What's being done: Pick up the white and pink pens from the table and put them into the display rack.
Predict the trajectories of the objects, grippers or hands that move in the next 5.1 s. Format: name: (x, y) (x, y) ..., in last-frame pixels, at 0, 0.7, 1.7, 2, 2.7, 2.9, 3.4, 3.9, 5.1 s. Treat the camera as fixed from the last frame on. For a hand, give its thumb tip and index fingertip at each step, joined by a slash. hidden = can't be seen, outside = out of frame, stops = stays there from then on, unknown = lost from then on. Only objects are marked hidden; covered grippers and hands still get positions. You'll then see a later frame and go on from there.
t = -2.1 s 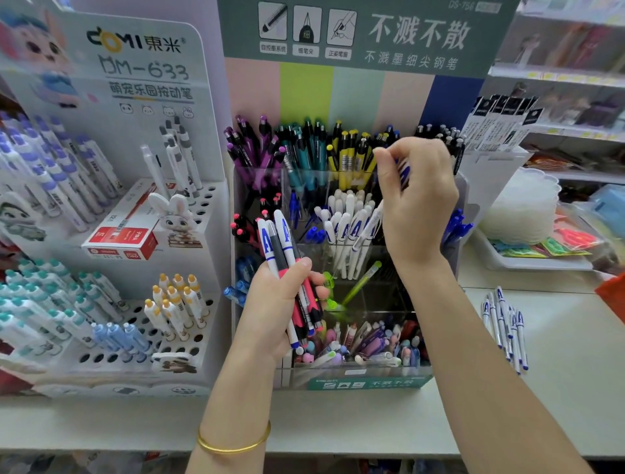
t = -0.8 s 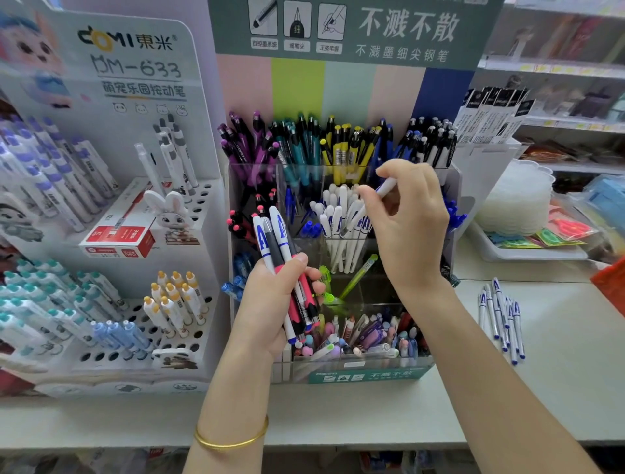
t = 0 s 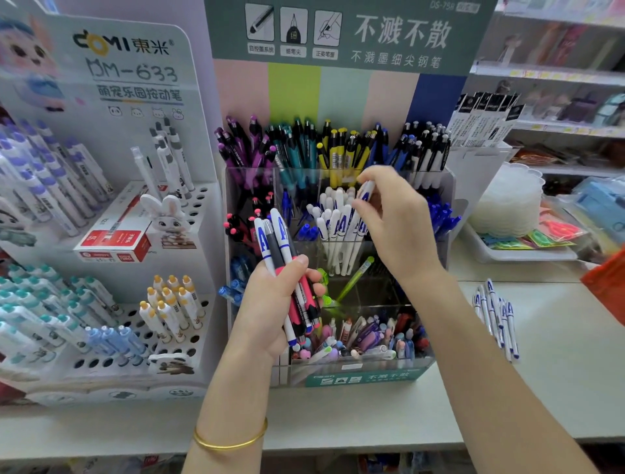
bunch of pink and black pens: (300, 291) (305, 299) (398, 368) (391, 373) (389, 369) (391, 364) (373, 350) (368, 350) (366, 340)
small bunch of white pens with blue clips: (280, 269) (291, 280) (386, 336) (382, 345) (368, 342) (369, 342) (348, 333) (344, 330) (340, 322)
single white pen with blue clip: (358, 213) (356, 231) stops
left hand: (307, 253)/(307, 258) (328, 277)/(326, 273) (407, 317)/(407, 334) (389, 321)/(410, 347) (390, 327)/(407, 333) (414, 338)/(411, 327) (391, 332)/(386, 313) (391, 335)/(378, 312) (357, 303)/(364, 288)
right hand: (354, 198)/(359, 183) (362, 214)/(349, 205) (376, 299)/(382, 292) (387, 309)/(385, 309) (381, 311)/(379, 305) (375, 307)/(375, 298) (377, 295)/(371, 288) (366, 279)/(361, 279) (353, 278)/(366, 293)

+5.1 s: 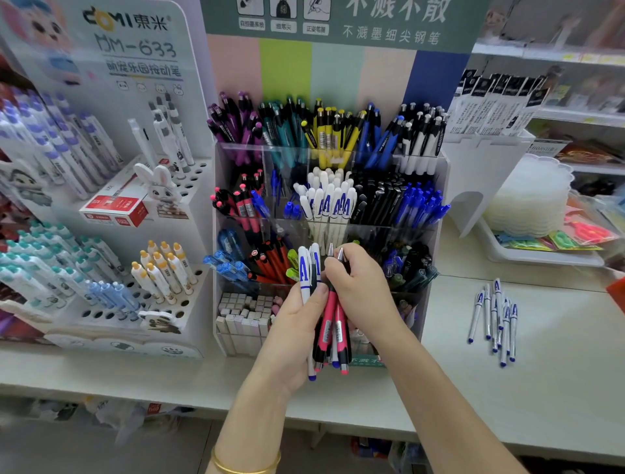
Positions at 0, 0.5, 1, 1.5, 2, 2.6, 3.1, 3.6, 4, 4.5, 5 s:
bunch of pink and black pens: (333, 318) (337, 329) (337, 320) (338, 321) (340, 316) (356, 321) (357, 317) (364, 282) (365, 283) (368, 283) (351, 285)
small bunch of white pens with blue clips: (310, 298) (310, 288) (310, 294) (311, 297) (309, 297) (318, 297) (323, 293) (315, 297) (323, 309) (320, 305) (291, 299)
left hand: (326, 281)/(338, 269) (333, 280)/(330, 258) (336, 283)/(346, 271) (335, 285)/(338, 272) (322, 278)/(335, 273) (323, 280)/(343, 286) (338, 276)/(343, 257) (336, 280)/(337, 280) (339, 285)/(340, 282) (349, 286)/(344, 278) (320, 280)/(318, 281)
right hand: (328, 258)/(337, 273) (319, 259)/(334, 261) (321, 256)/(315, 254) (322, 260)/(318, 260) (330, 260)/(327, 261) (324, 264)/(335, 268) (336, 252)/(339, 263) (376, 228)/(379, 234) (377, 233)/(394, 218) (389, 248)/(411, 243) (378, 249)/(390, 243)

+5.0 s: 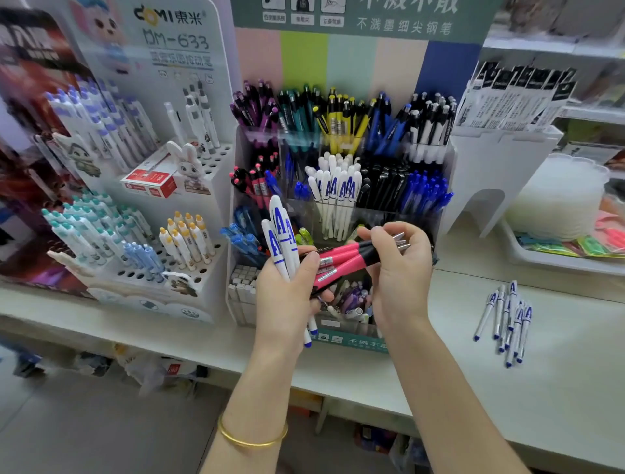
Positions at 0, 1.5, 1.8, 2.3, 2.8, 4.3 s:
bunch of pink and black pens: (347, 260) (257, 143) (260, 140) (257, 153) (251, 176) (251, 176)
small bunch of white pens with blue clips: (288, 266) (195, 177) (202, 181) (202, 181) (208, 186) (328, 276)
left hand: (316, 251)/(315, 252) (210, 172)/(209, 177) (216, 174)/(216, 180) (217, 174)/(217, 178) (221, 178)/(224, 181) (361, 299)/(358, 302)
right hand: (373, 227)/(385, 222) (229, 145)/(242, 164) (241, 145)/(248, 149) (234, 152)/(259, 117) (221, 137)/(252, 106) (329, 249)/(328, 239)

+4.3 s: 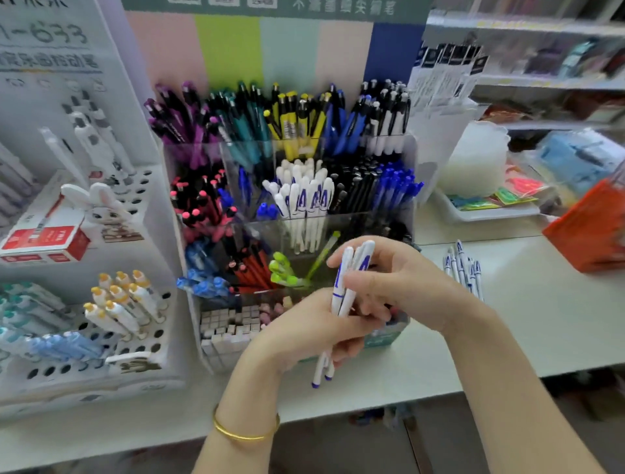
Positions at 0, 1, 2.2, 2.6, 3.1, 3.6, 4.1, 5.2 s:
small bunch of white pens with blue clips: (341, 308) (352, 233) (333, 261) stops
large bunch of white pens with blue clips: (464, 271) (464, 271) (464, 271) (464, 271) (461, 258) (458, 237) (407, 268) (419, 270)
left hand: (380, 321)/(383, 328) (355, 299)/(349, 306) (409, 328)/(400, 332) (482, 299)/(448, 287) (464, 277)/(446, 260) (464, 254)/(460, 247) (417, 268)/(412, 265) (426, 266)/(424, 265)
right hand: (338, 279)/(330, 265) (343, 222)/(348, 217) (416, 281)/(414, 266) (515, 301)/(510, 293) (513, 280)/(508, 276) (480, 273)/(473, 262) (428, 284)/(418, 271) (450, 273)/(437, 259)

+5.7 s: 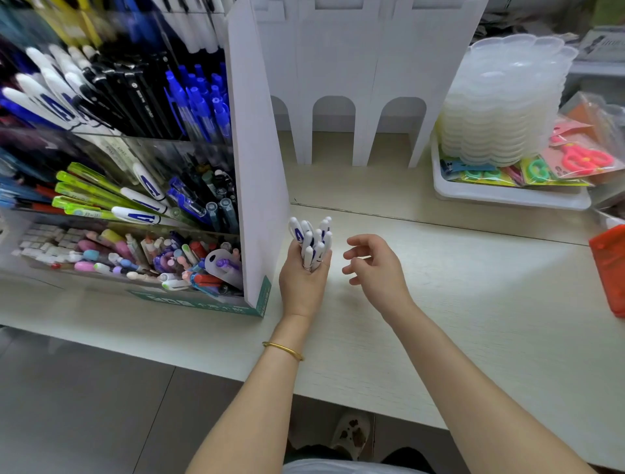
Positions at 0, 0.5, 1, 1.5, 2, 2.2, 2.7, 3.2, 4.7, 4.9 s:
large bunch of white pens with blue clips: (311, 244) (278, 270) (144, 287) (20, 288) (26, 265) (27, 241) (43, 233) (45, 235) (44, 239) (56, 232)
left hand: (331, 245)/(319, 240) (315, 263)/(313, 270) (169, 275)/(198, 275) (15, 271)/(70, 290) (26, 239)/(66, 254) (56, 225)/(67, 226) (74, 225)/(74, 225) (66, 226)/(86, 220) (41, 213)/(95, 236) (54, 203)/(99, 227)
right hand: (360, 261)/(349, 241) (335, 205)/(318, 209) (154, 224)/(166, 229) (55, 244)/(66, 235) (59, 219)/(67, 222) (81, 174)/(89, 180) (91, 167)/(107, 141) (122, 161)/(122, 142) (57, 177)/(62, 186) (75, 158)/(78, 167)

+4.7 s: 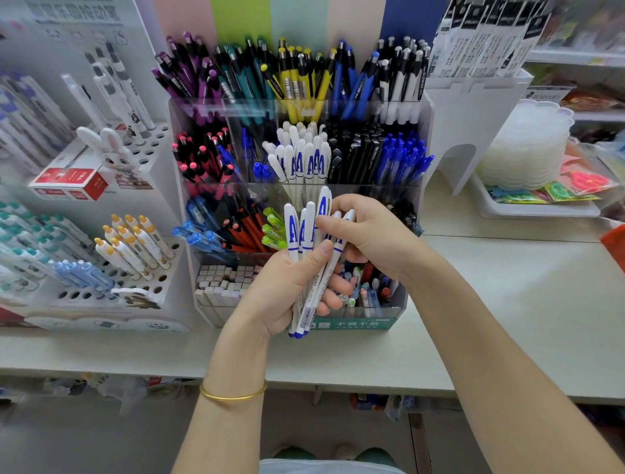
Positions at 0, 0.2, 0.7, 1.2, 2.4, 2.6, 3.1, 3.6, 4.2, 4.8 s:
large bunch of white pens with blue clips: (312, 264) (313, 258) (292, 257) (289, 259) (353, 206) (360, 210) (340, 225) (341, 230) (341, 230) (349, 223)
left hand: (330, 241)/(348, 258) (322, 235)/(338, 252) (317, 245)/(309, 257) (309, 256)/(311, 250) (324, 264)/(327, 259) (320, 263)/(323, 261) (323, 263)/(326, 259) (323, 260)/(322, 252) (334, 259)/(328, 234) (331, 234)/(332, 222)
right hand: (315, 215)/(314, 223) (329, 201)/(329, 207) (342, 178)/(352, 175) (326, 211)/(337, 201) (357, 173)/(370, 179) (356, 178)/(372, 183) (337, 231)/(339, 217) (385, 236)/(369, 224) (383, 242)/(371, 220) (350, 236)/(357, 211)

